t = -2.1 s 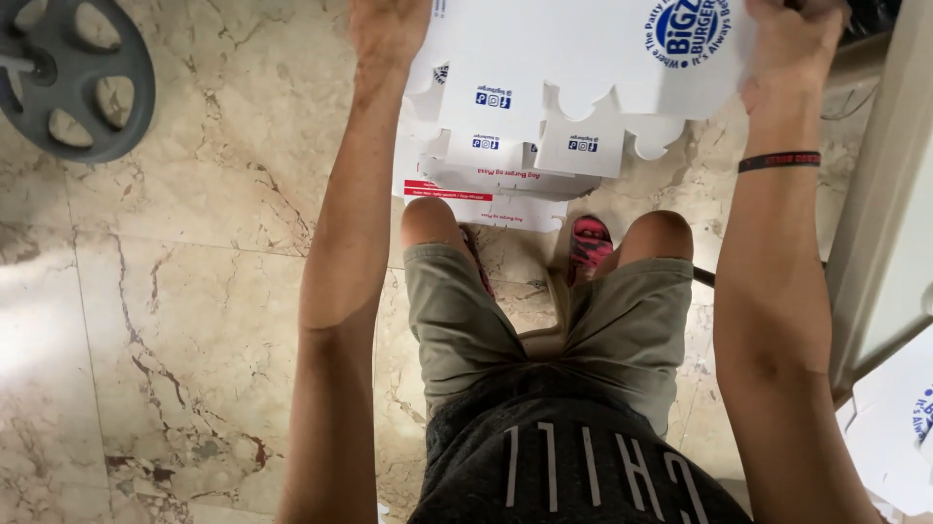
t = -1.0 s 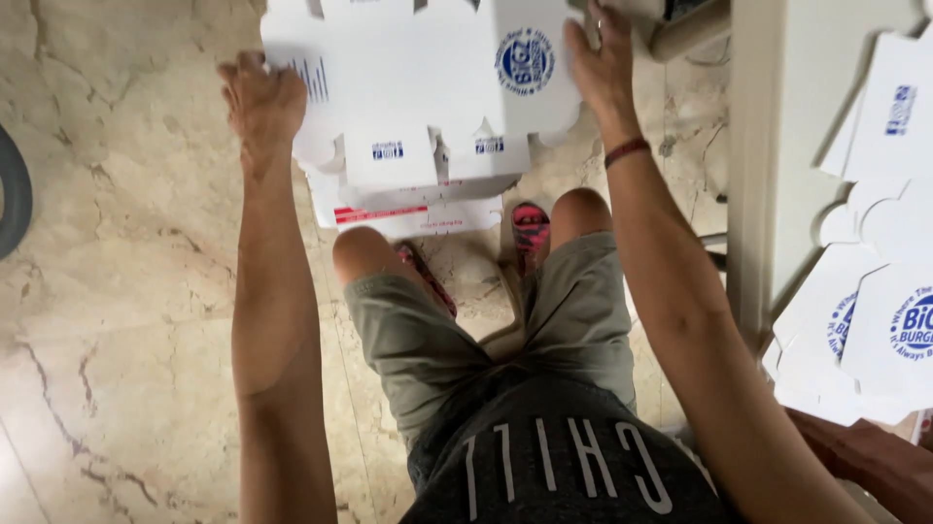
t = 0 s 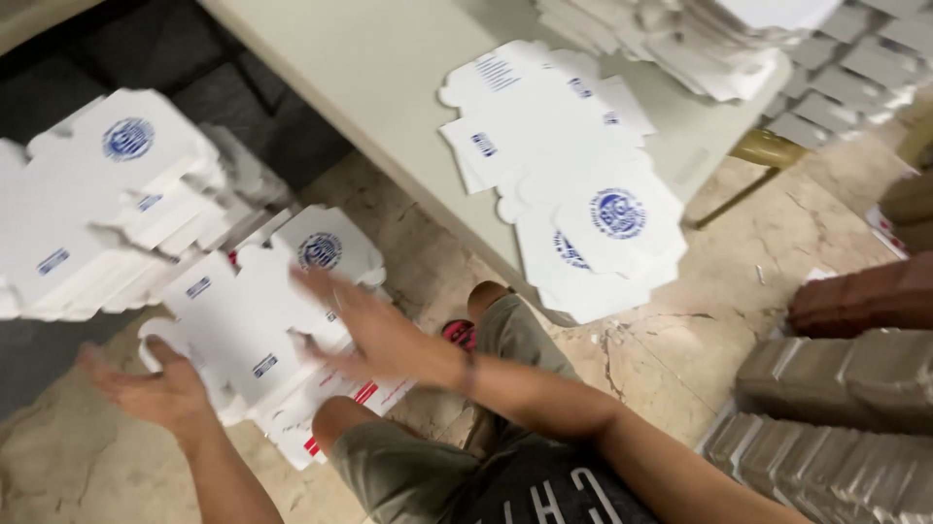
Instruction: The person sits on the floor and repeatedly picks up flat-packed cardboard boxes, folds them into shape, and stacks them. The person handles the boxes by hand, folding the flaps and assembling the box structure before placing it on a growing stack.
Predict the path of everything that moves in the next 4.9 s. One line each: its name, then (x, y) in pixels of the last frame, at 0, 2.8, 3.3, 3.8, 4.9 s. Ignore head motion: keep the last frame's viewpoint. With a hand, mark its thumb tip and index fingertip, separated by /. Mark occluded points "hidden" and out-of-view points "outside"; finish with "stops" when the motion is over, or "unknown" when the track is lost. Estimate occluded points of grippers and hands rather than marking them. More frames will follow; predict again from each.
bundle of flat white burger box blanks: (561, 175) (561, 175) (561, 175) (560, 168) (565, 101)
flat white box blank with blue logo: (751, 12) hidden (643, 83) (569, 157) hidden
left hand: (157, 341)/(100, 350) (646, 278)/(615, 228) (506, 238)/(502, 213) (535, 56)/(491, 17) (451, 98)/(399, 2)

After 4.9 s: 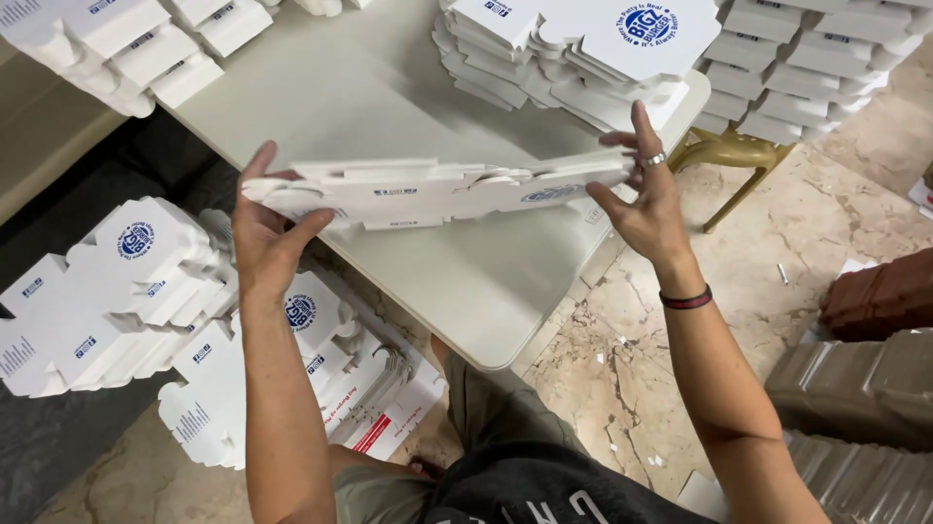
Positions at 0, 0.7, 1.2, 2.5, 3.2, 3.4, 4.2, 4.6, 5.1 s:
bundle of flat white burger box blanks: (445, 194) (439, 145) (433, 141) (412, 157) (405, 167) (398, 168) (416, 186) (395, 172) (410, 164)
left hand: (332, 213)/(269, 150) (336, 158)/(245, 92) (335, 153)/(241, 82) (308, 185)/(209, 139) (310, 199)/(230, 158) (309, 203)/(235, 161) (328, 214)/(267, 180) (314, 205)/(218, 151) (318, 199)/(270, 172)
right hand: (589, 186)/(637, 102) (583, 127)/(605, 75) (587, 116)/(587, 85) (574, 81)/(576, 87) (574, 108)/(557, 84) (494, 79)/(478, 37) unknown

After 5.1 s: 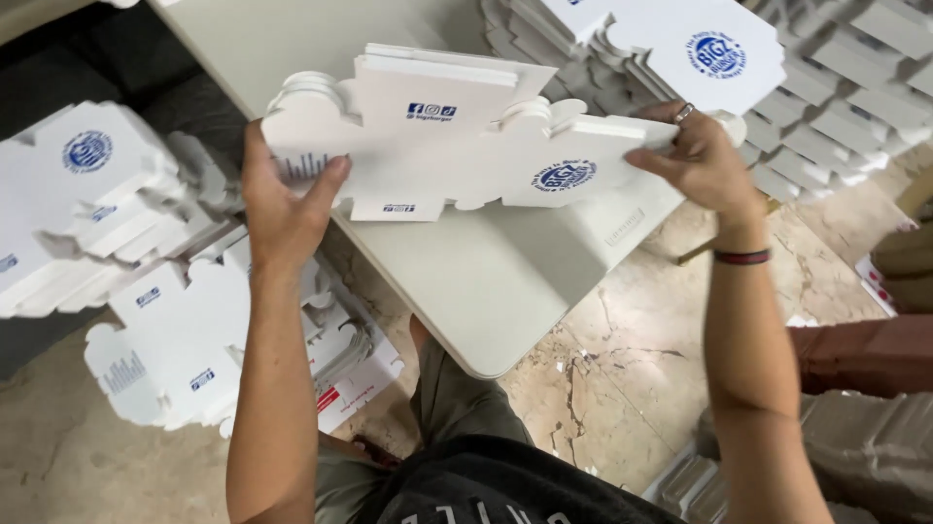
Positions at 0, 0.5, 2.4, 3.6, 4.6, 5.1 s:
bundle of flat white burger box blanks: (452, 143) (454, 145) (266, 446) (342, 518) outside outside
left hand: (341, 159)/(290, 115) (334, 158)/(252, 76) (176, 520)/(199, 483) (261, 477)/(301, 495) outside outside
right hand: (631, 161)/(631, 127) (642, 156)/(666, 96) unknown

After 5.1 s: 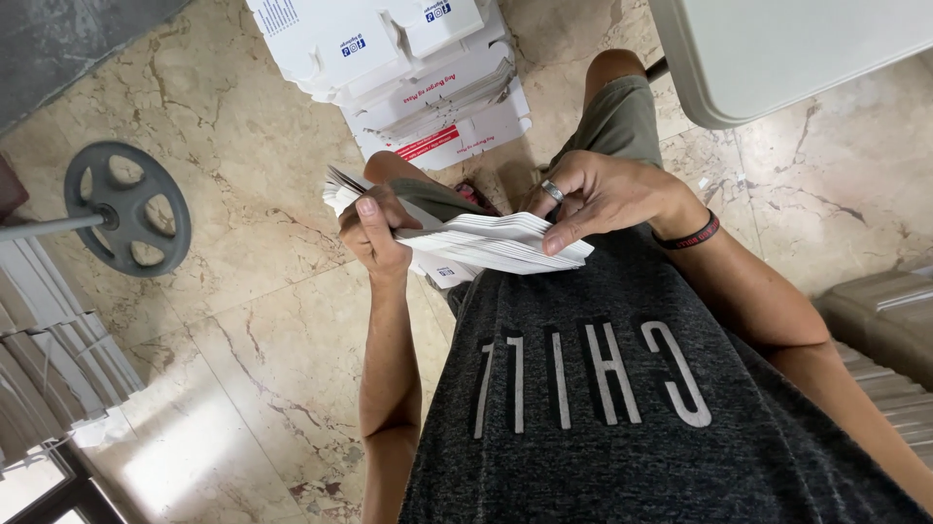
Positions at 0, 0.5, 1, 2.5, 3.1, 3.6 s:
bundle of flat white burger box blanks: (466, 245) (459, 236) (466, 242) (459, 224) (433, 222) (437, 227)
left hand: (363, 202)/(414, 238) (362, 197)/(404, 234) (360, 214)/(403, 250) (349, 186)/(396, 225) (345, 183)/(399, 217) (347, 193)/(407, 222)
right hand: (545, 249)/(516, 230) (521, 255)/(493, 212) (528, 262)/(501, 228) (496, 245)/(480, 217) (479, 232)/(455, 193) (491, 237)/(461, 198)

